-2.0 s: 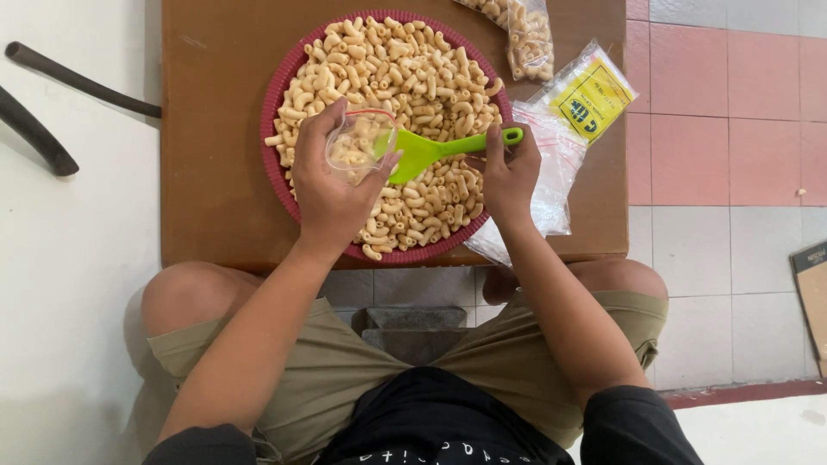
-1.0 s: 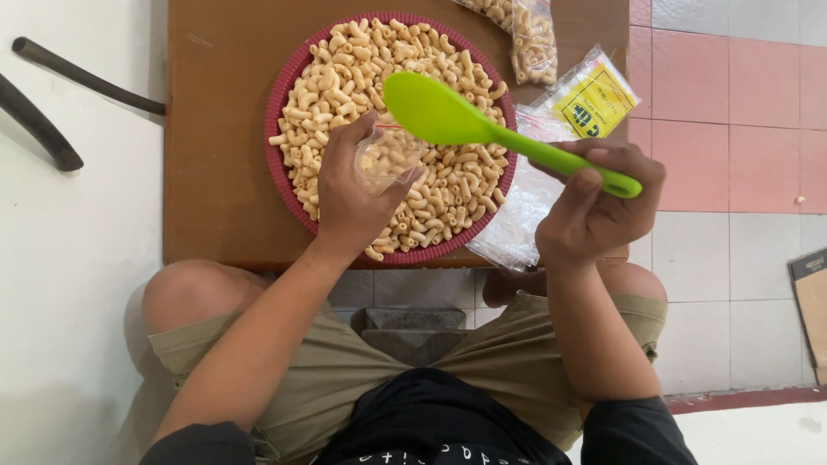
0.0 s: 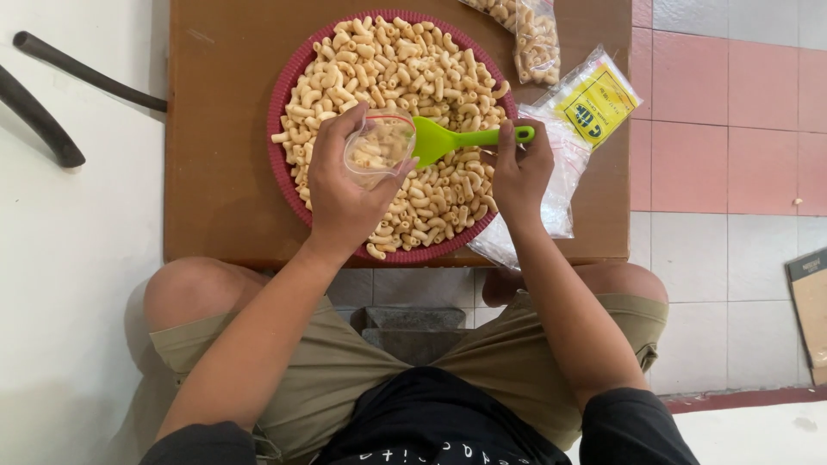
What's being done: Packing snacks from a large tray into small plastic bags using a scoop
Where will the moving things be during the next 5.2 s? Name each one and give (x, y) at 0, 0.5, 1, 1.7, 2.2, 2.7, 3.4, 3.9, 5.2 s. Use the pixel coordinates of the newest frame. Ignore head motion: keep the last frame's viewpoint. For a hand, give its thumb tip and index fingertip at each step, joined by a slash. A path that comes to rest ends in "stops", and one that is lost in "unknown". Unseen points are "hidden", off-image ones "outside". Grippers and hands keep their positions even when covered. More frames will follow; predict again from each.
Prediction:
green plastic scoop: (456, 139) (480, 143) (476, 148) (479, 150) (477, 149) (469, 143) (464, 139) (461, 132) (524, 111)
right hand: (511, 123)/(508, 123) (547, 116)/(538, 123) (539, 117)/(532, 123) (544, 117)/(537, 120) (541, 117)/(533, 121) (528, 120)/(526, 121) (520, 124)/(519, 123) (518, 125)/(516, 123) (611, 138)/(614, 120)

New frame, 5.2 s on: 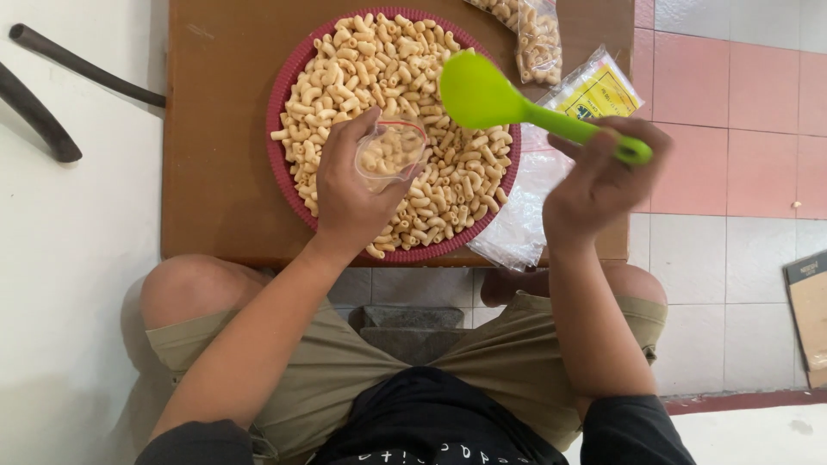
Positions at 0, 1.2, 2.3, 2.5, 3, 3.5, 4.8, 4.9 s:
green plastic scoop: (526, 111) (478, 136) (526, 109) (497, 125) (462, 138) (460, 146) (499, 123) (513, 112)
right hand: (613, 139)/(617, 121) (536, 118)/(536, 117) (624, 131)/(621, 121) (553, 119)/(554, 117) (512, 125)/(515, 123) (518, 123)/(516, 124) (583, 104)/(569, 107) (609, 104)/(595, 103)

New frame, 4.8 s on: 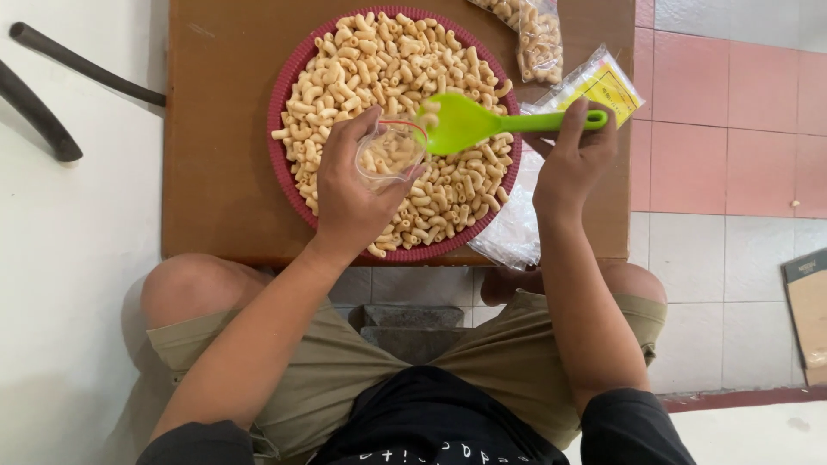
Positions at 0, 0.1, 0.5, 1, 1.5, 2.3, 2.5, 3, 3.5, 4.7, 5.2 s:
green plastic scoop: (501, 123) (516, 112) (501, 132) (478, 132) (457, 139) (465, 143) (473, 133) (466, 130) (481, 127) (476, 134) (459, 138)
right hand: (586, 104)/(572, 106) (612, 104)/(598, 103) (615, 168)/(612, 146) (528, 119)/(532, 117) (508, 129)/(510, 125) (526, 123)/(523, 124) (531, 121)/(530, 121) (515, 126)/(518, 121) (548, 114)/(539, 117) (522, 119)/(526, 116) (503, 133)/(505, 129)

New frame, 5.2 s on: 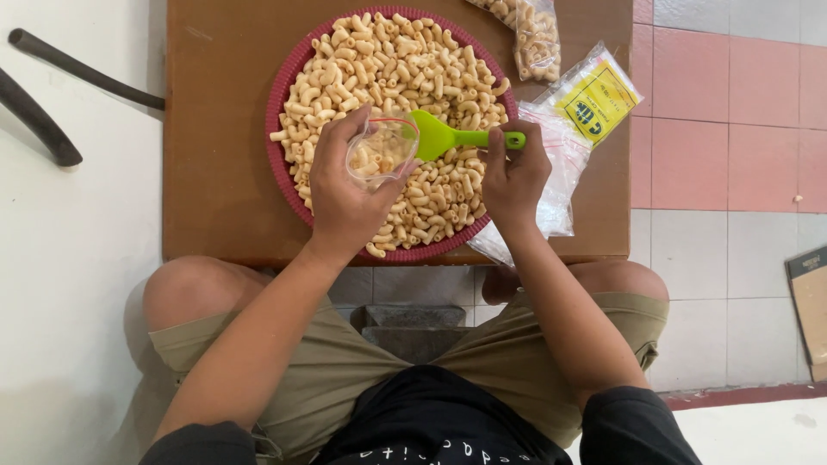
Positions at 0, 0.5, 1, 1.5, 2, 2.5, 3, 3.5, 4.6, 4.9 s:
green plastic scoop: (456, 137) (452, 137) (458, 144) (476, 131) (469, 143) (478, 135) (508, 127) (505, 112) (450, 146) (461, 142)
right hand: (501, 131)/(502, 127) (506, 129)/(504, 124) (498, 131)/(500, 129) (534, 115)/(531, 114) (526, 115)/(524, 118) (542, 110)/(537, 113) (616, 156)/(617, 144) (577, 111)/(576, 107) (471, 145)/(477, 140) (509, 137)/(508, 134)

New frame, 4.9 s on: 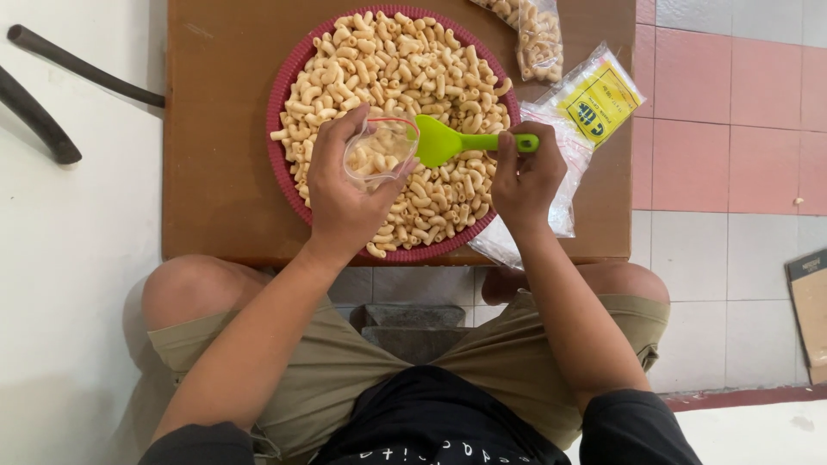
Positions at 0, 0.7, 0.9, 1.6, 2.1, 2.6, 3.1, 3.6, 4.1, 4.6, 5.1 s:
green plastic scoop: (463, 142) (452, 140) (473, 135) (525, 107) (501, 143) (464, 141) (466, 134) (476, 129) (536, 115) (537, 109) (460, 140)
right hand: (511, 137)/(510, 134) (504, 126)/(505, 126) (530, 120)/(530, 119) (627, 112)/(615, 109) (596, 213)/(606, 189) (511, 124)/(513, 123) (524, 117)/(521, 118) (545, 108)/(538, 112) (653, 130)/(645, 127) (648, 146)/(647, 130) (499, 127)/(502, 126)

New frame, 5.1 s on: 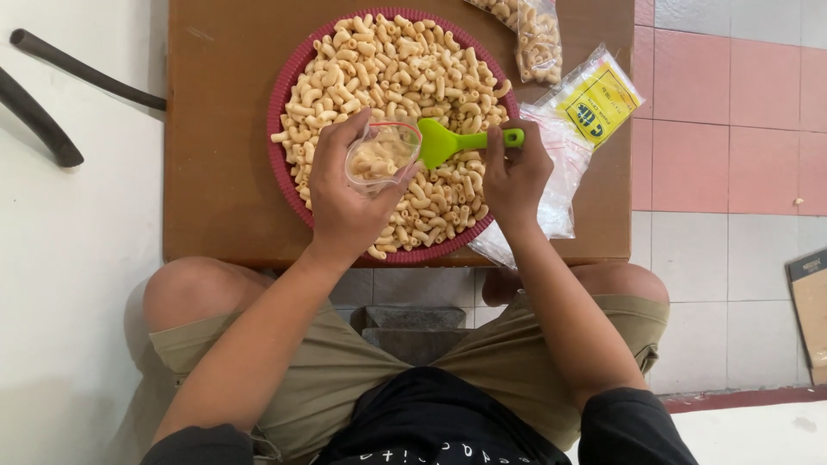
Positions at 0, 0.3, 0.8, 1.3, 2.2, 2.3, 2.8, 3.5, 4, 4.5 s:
green plastic scoop: (460, 142) (457, 146) (470, 143) (465, 143) (531, 118) (510, 132) (494, 128) (448, 141) (458, 143) (450, 145)
right hand: (499, 129)/(502, 127) (499, 130)/(501, 127) (528, 122)/(525, 123) (518, 120)/(518, 122) (655, 136)/(643, 128) (631, 167)/(634, 151) (549, 119)/(553, 118) (492, 136)/(492, 131) (513, 121)/(510, 123) (509, 124)/(505, 125)

